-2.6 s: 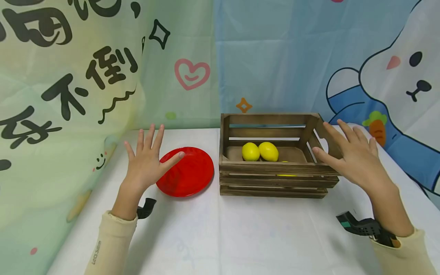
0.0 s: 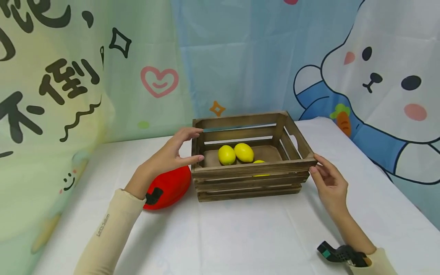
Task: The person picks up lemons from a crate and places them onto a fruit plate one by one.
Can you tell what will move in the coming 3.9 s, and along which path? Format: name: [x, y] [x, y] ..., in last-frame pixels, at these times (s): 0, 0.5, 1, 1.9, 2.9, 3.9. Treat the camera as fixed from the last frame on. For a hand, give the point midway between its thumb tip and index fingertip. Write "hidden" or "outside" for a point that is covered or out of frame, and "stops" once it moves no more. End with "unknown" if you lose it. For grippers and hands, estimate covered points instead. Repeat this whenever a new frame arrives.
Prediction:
left hand: [212, 145] [225, 150] [233, 153] [241, 154] [244, 151] [235, 159]

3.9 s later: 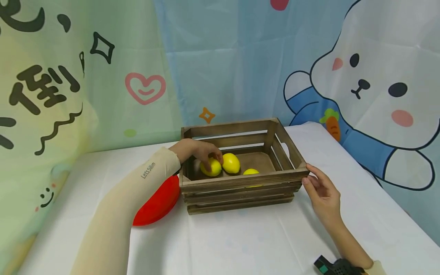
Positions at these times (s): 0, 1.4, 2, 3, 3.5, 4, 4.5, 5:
yellow lemon: [211, 167] [212, 167] [218, 163] [222, 151] [222, 152] [217, 154] [216, 162] [212, 163]
left hand: [226, 166] [229, 166] [233, 162] [238, 155] [241, 156] [239, 156] [237, 162] [234, 160]

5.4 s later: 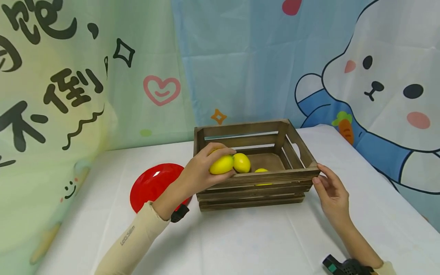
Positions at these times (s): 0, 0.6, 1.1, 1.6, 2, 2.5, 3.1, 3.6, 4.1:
yellow lemon: [221, 164] [208, 168] [200, 174] [191, 185] [183, 194] [173, 200] [168, 193] [165, 193] [168, 197]
left hand: [242, 162] [231, 166] [223, 172] [215, 185] [208, 192] [198, 198] [189, 191] [185, 191] [186, 196]

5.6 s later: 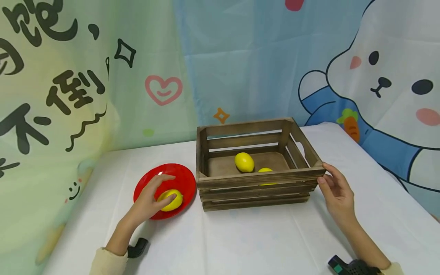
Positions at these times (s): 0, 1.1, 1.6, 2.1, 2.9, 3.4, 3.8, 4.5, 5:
left hand: [186, 186] [203, 148] [221, 138] [239, 127] [268, 122] [284, 126] [290, 148] [285, 171] [278, 176]

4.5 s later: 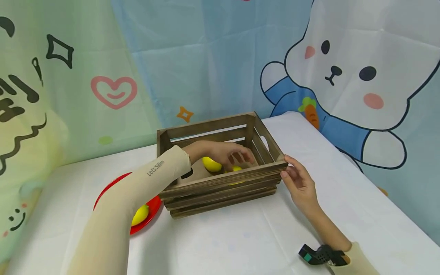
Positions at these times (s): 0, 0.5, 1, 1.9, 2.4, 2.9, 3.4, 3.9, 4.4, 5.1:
yellow lemon: [235, 175] [235, 175] [234, 175] [237, 168] [239, 165] [239, 158] [237, 142] [223, 137] [202, 136] [164, 158]
left hand: [251, 166] [245, 171] [244, 176] [247, 172] [251, 171] [252, 163] [252, 146] [239, 139] [223, 137] [188, 155]

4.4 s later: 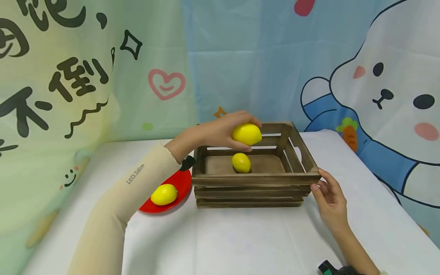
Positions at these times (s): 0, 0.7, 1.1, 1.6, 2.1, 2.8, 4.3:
yellow lemon: [246, 134] [213, 148] [199, 162] [176, 165] [164, 168] [147, 177] [147, 186]
left hand: [263, 139] [231, 150] [219, 166] [196, 167] [183, 166] [167, 174] [165, 184]

